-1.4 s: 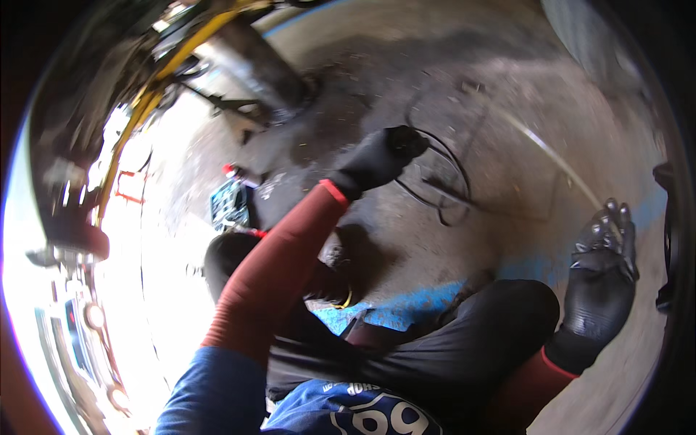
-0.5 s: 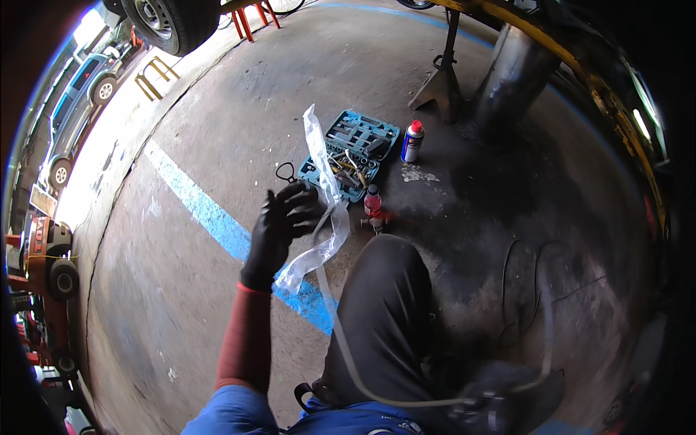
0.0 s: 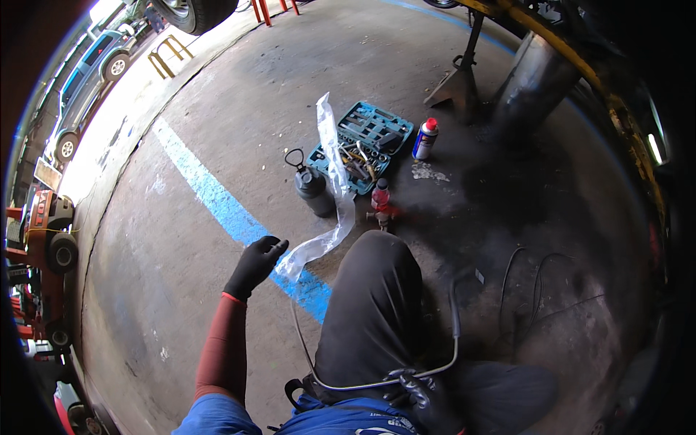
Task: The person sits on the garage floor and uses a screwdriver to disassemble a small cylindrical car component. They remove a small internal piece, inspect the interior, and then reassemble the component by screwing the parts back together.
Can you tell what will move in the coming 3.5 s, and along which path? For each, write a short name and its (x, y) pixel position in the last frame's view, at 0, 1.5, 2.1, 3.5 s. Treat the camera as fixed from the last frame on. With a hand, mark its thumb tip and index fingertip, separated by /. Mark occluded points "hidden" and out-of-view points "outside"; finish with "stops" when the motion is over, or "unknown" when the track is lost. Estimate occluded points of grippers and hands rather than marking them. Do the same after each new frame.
long gray hose line with black end: (375, 385) (413, 379) stops
dirty bent hose line with white connector: (514, 356) (514, 356) (514, 356) (544, 366)
left hand: (286, 243)/(282, 244) (336, 158)/(341, 155) (506, 366)/(516, 347) (562, 356)/(583, 328)
right hand: (403, 377)/(390, 375) (578, 381)/(570, 364) (558, 358)/(552, 328) (564, 382)/(571, 376)

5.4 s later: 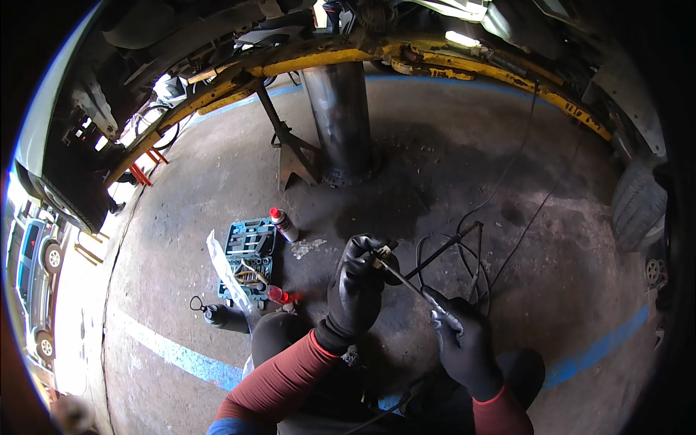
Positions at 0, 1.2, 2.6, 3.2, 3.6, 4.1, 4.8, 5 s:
dirty bent hose line with white connector: (419, 268) (419, 257) (415, 300) (465, 312) (451, 301) (451, 332) (417, 311) (391, 320)
flathead screwdriver: (428, 300) (424, 309) (527, 351) (556, 345) (547, 368) (542, 402) (478, 365) (425, 359)
left hand: (357, 247)/(382, 243) (378, 259)/(382, 239) (471, 353)/(473, 303) (504, 372)/(531, 316) (475, 382)/(496, 351) (467, 392)/(486, 375) (384, 367)/(395, 367) (327, 350)/(357, 361)
right hand: (440, 321)/(428, 289) (430, 323)/(423, 297) (525, 362)/(523, 330) (518, 353)/(514, 346) (510, 363)/(505, 366) (503, 397)/(512, 364) (469, 360)/(446, 354) (423, 371)/(426, 361)

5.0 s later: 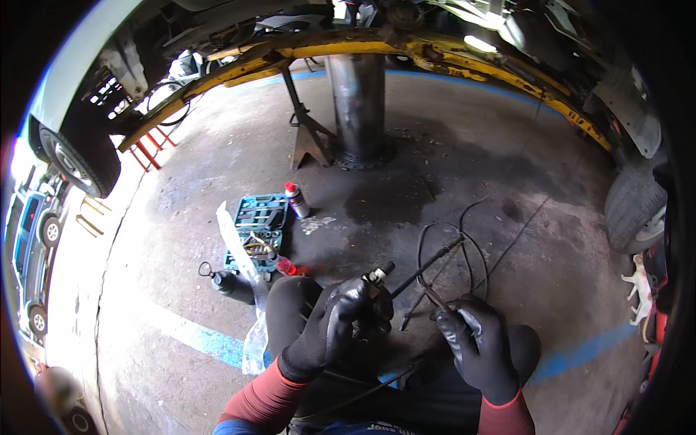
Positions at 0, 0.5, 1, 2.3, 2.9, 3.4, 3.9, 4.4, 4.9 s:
dirty bent hose line with white connector: (405, 285) (384, 284) (410, 277) (426, 302) (424, 295) (424, 294) (440, 298) (437, 299) (444, 303)
flathead screwdriver: (444, 308) (409, 331) (449, 350) (480, 353) (472, 349) (472, 349) (478, 352) (493, 353) (510, 355)
left hand: (368, 283)/(384, 308) (344, 309)/(366, 308) (399, 336)/(408, 324) (447, 353)/(452, 322) (443, 345)/(445, 312) (443, 343)/(447, 315) (442, 329)/(456, 323) (462, 340)/(472, 327) (470, 343)/(478, 322)
right hand: (442, 318)/(443, 311) (430, 343)/(411, 310) (466, 361)/(452, 328) (513, 381)/(485, 346) (485, 385)/(476, 345) (482, 384)/(476, 344) (490, 387)/(482, 346) (502, 383)/(498, 346) (526, 381)/(516, 349)

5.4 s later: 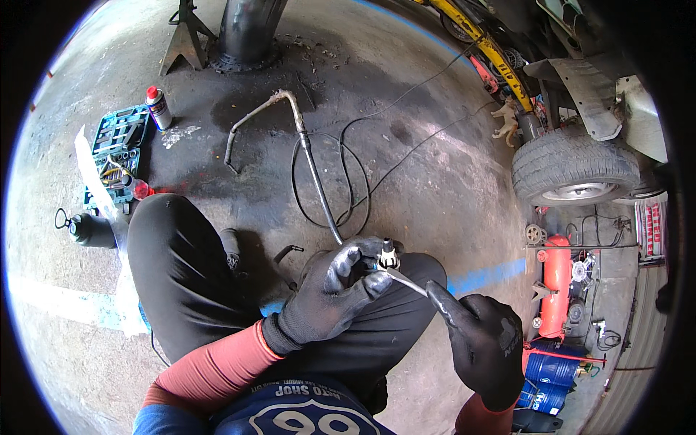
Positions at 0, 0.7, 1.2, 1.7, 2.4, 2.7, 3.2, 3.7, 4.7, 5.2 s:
dirty bent hose line with white connector: (332, 223) (324, 226) (320, 222) (349, 220) (330, 218) (291, 196) (312, 205) (286, 188) (196, 197) (210, 210)
flathead screwdriver: (427, 294) (434, 287) (424, 287) (423, 286) (400, 233) (387, 178) (380, 169) (291, 237) (224, 300) (227, 302)
left hand: (382, 280)/(386, 251) (387, 279)/(387, 247) (380, 269)/(384, 238) (370, 263)/(387, 250) (326, 234)/(312, 202) (318, 204)/(287, 108) (275, 178)/(281, 127) (184, 206)/(186, 151) (162, 263)/(128, 210) (167, 251)/(138, 204)
right hand: (454, 325)/(435, 286) (471, 329)/(443, 283) (443, 329)/(429, 281) (439, 326)/(431, 275) (344, 243)/(341, 212) (347, 178)/(342, 147) (353, 177)/(351, 144) (311, 280)/(285, 215) (235, 313)/(194, 258) (239, 319)/(197, 259)

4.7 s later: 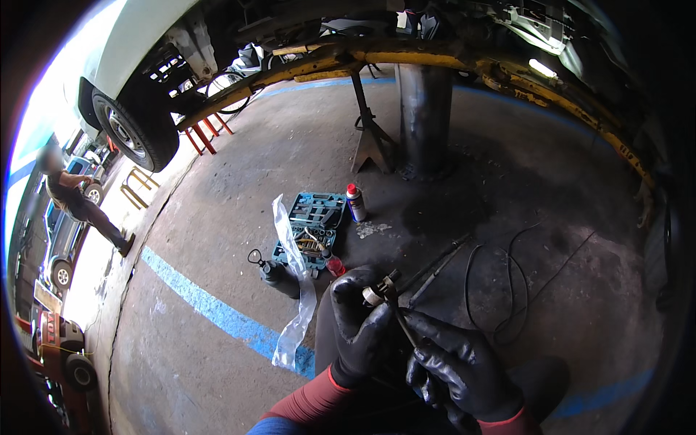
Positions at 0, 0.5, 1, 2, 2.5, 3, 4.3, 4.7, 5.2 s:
dirty bent hose line with white connector: (413, 282) (419, 291) (415, 287) (419, 295) (413, 292) (416, 291) (400, 297) stops
flathead screwdriver: (414, 344) (416, 345) (399, 344) (390, 337) (402, 336) (408, 341) (380, 339) (377, 331) (375, 329)
left hand: (381, 313)/(365, 277) (385, 308)/(371, 276) (380, 297)/(368, 273) (362, 287)/(360, 277) (370, 289)/(365, 277) (373, 294)/(366, 281) (329, 288)/(341, 270) (343, 282)/(346, 266) (325, 279)/(341, 260)
right hand: (420, 350)/(402, 316) (421, 355)/(405, 317) (401, 354)/(390, 319) (391, 354)/(387, 312) (402, 355)/(407, 321) (405, 358)/(406, 323) (387, 352)/(380, 310) (379, 344)/(373, 303) (377, 336)/(366, 301)

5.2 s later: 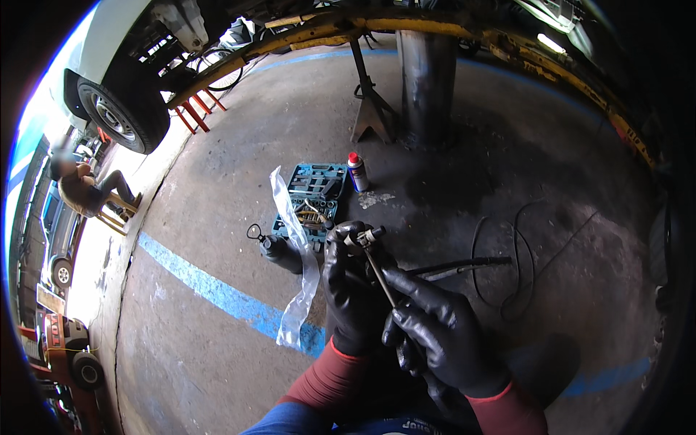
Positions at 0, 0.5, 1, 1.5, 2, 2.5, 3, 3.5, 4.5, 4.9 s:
dirty bent hose line with white connector: (424, 270) (426, 250) (419, 248) (418, 247) (424, 250) (390, 232) (455, 265) (411, 266) (353, 275) (366, 275)
flathead screwdriver: (395, 307) (401, 301) (395, 305) (396, 309) (401, 309) (421, 239) (498, 216) (434, 214) (382, 225) (407, 241)
left hand: (337, 253)/(354, 231) (377, 258)/(358, 223) (370, 267)/(355, 230) (366, 263)/(360, 236) (365, 257)/(356, 230) (381, 247)/(374, 224) (439, 235)/(428, 202) (375, 235)/(370, 208) (336, 258)/(328, 225) (353, 282)/(344, 253)
right hand: (399, 315)/(383, 276) (409, 306)/(388, 260) (406, 310)/(386, 264) (407, 312)/(387, 268) (410, 311)/(397, 268) (409, 248)/(401, 203) (470, 229)/(460, 195) (404, 226)/(390, 194) (351, 241)/(337, 214) (375, 257)/(358, 236)

